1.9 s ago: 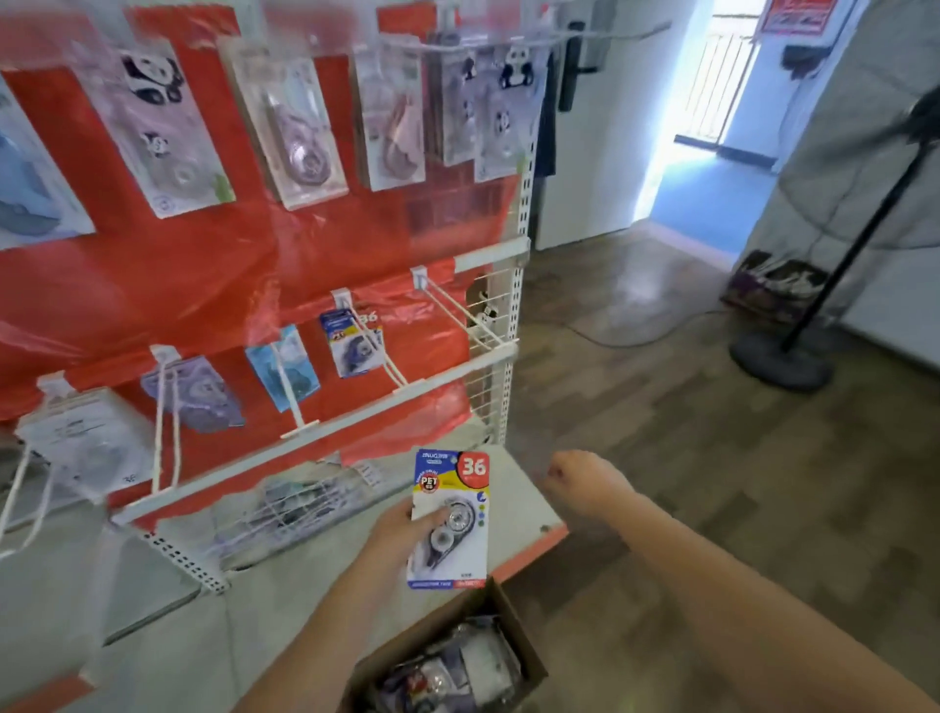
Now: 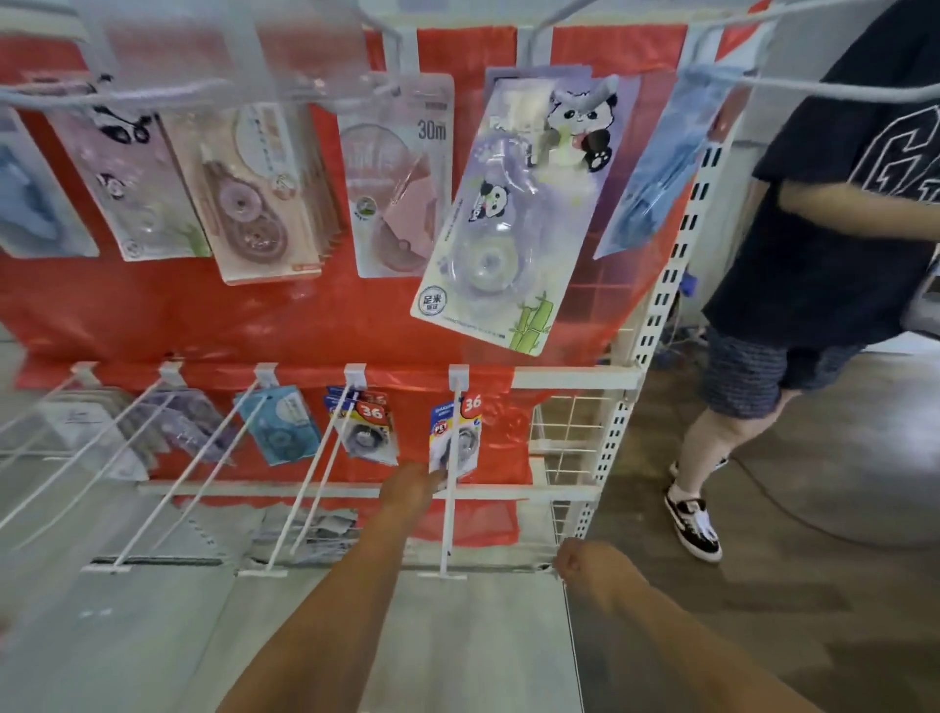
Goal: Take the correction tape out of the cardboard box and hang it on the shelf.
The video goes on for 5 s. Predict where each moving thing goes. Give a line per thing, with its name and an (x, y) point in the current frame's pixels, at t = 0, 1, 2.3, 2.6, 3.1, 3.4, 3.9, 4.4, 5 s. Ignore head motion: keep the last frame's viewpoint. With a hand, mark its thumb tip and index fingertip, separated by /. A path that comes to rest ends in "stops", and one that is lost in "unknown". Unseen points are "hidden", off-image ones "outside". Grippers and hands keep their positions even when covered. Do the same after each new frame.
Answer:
left hand: (435, 469)/(431, 473) outside outside outside outside outside outside outside outside
right hand: (561, 559)/(563, 564) outside outside outside outside outside outside outside outside

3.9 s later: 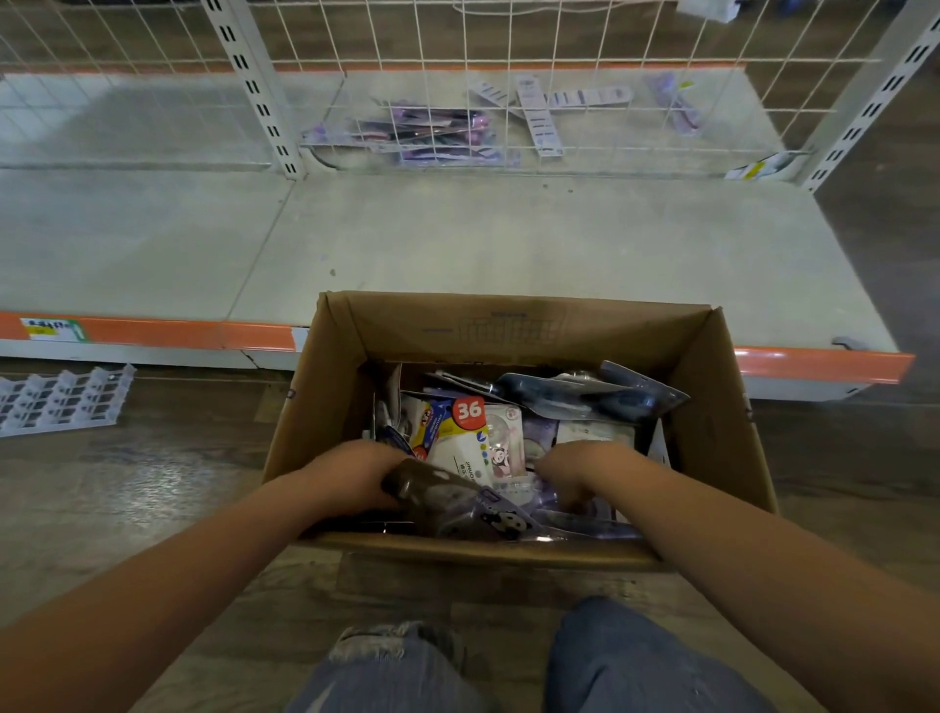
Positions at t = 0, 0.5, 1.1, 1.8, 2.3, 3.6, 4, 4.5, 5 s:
beige correction tape pack: (438, 495) (437, 373) hidden hidden hidden hidden hidden hidden hidden
purple correction tape pack: (540, 492) (582, 383) hidden hidden hidden hidden hidden hidden hidden
left hand: (412, 498)/(420, 483) (429, 364)/(439, 354) unknown
right hand: (571, 504)/(549, 487) (578, 392)/(571, 377) unknown

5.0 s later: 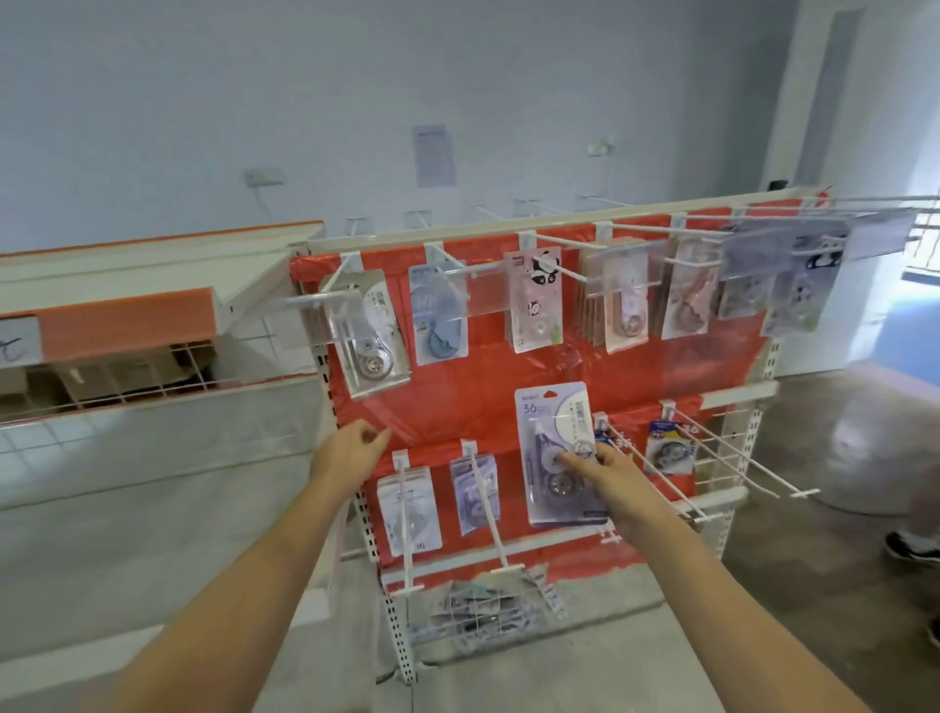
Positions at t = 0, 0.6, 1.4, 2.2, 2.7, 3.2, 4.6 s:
purple correction tape pack: (561, 454) (610, 638) (523, 612) (481, 506) (466, 493) stops
left hand: (388, 426)/(377, 440) (503, 634)/(491, 650) (463, 684)/(460, 684) (499, 690)/(490, 690) (538, 641)/(531, 608) outside outside
right hand: (549, 453)/(550, 448) (636, 678)/(626, 655) (529, 627)/(530, 609) (487, 510)/(496, 530) (581, 614)/(588, 589) outside outside

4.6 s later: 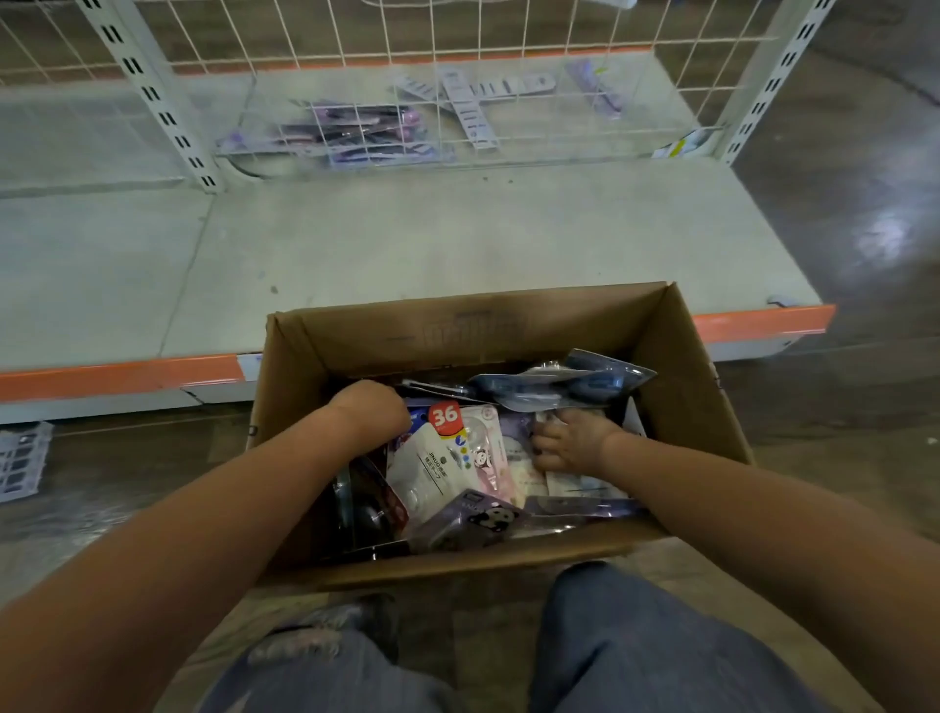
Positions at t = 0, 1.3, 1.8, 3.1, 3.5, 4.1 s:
blue 36 pack with black correction tape: (433, 426) (409, 382) (421, 383) hidden hidden hidden
white correction tape pack: (576, 473) (502, 408) (505, 413) hidden hidden hidden
left hand: (382, 429)/(394, 422) (397, 356)/(398, 352) (405, 376)/(404, 374) unknown
right hand: (592, 458)/(526, 451) (541, 402)/(553, 395) (521, 408)/(510, 391) unknown

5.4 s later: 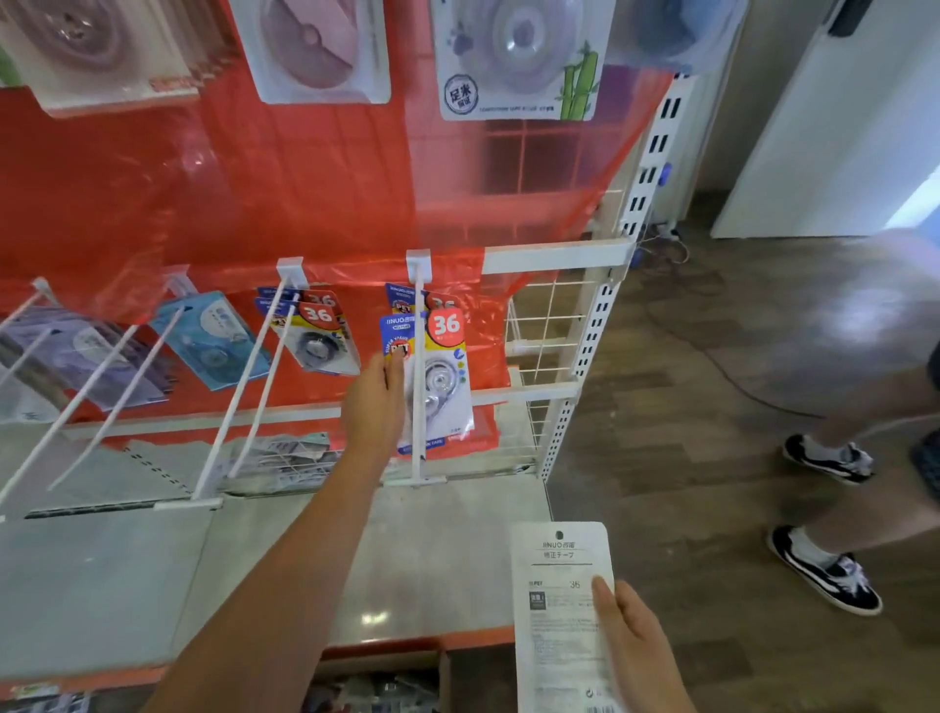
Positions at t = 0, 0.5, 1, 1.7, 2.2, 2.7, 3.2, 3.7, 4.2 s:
blue 36 pack with black correction tape: (429, 378) (426, 325) stops
white correction tape pack: (566, 620) (559, 593) (438, 577) (285, 637) (266, 697) (119, 693) outside outside outside
left hand: (397, 350)/(401, 370) (386, 384)/(391, 382) (411, 604)/(426, 589) (291, 712)/(277, 638) outside/(177, 680) outside outside outside outside
right hand: (589, 582)/(573, 602) (581, 555)/(566, 578) (466, 533)/(456, 558) (251, 633)/(283, 613) (267, 702)/(277, 673) (105, 712)/(134, 662) outside outside outside

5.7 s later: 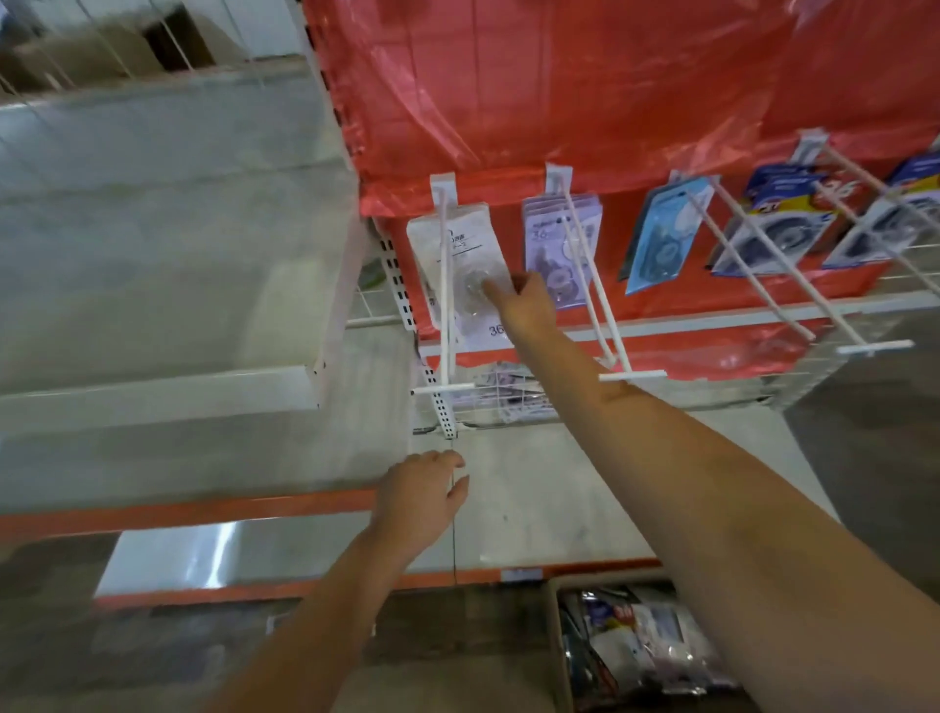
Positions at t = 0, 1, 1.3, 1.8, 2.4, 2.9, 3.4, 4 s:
blue 36 pack with blue correction tape: hidden (627, 630) (627, 630) (627, 630) (646, 649) (650, 651) (646, 646) (652, 630)
pink correction tape pack: hidden hidden hidden hidden hidden (692, 634) (694, 638) (693, 614)
left hand: (469, 466)/(466, 449) (643, 648)/(632, 641) (617, 626)/(609, 624) (606, 612)/(594, 600) (639, 650)/(628, 637) (644, 644)/(642, 639) (639, 629)/(641, 633) (638, 615)/(643, 614)
right hand: (480, 280)/(509, 275) (767, 659)/(758, 649) (708, 647)/(707, 642) (677, 634)/(691, 620) (691, 634)/(695, 641) (709, 636)/(708, 645) (694, 633)/(693, 626) (696, 611)/(691, 609)

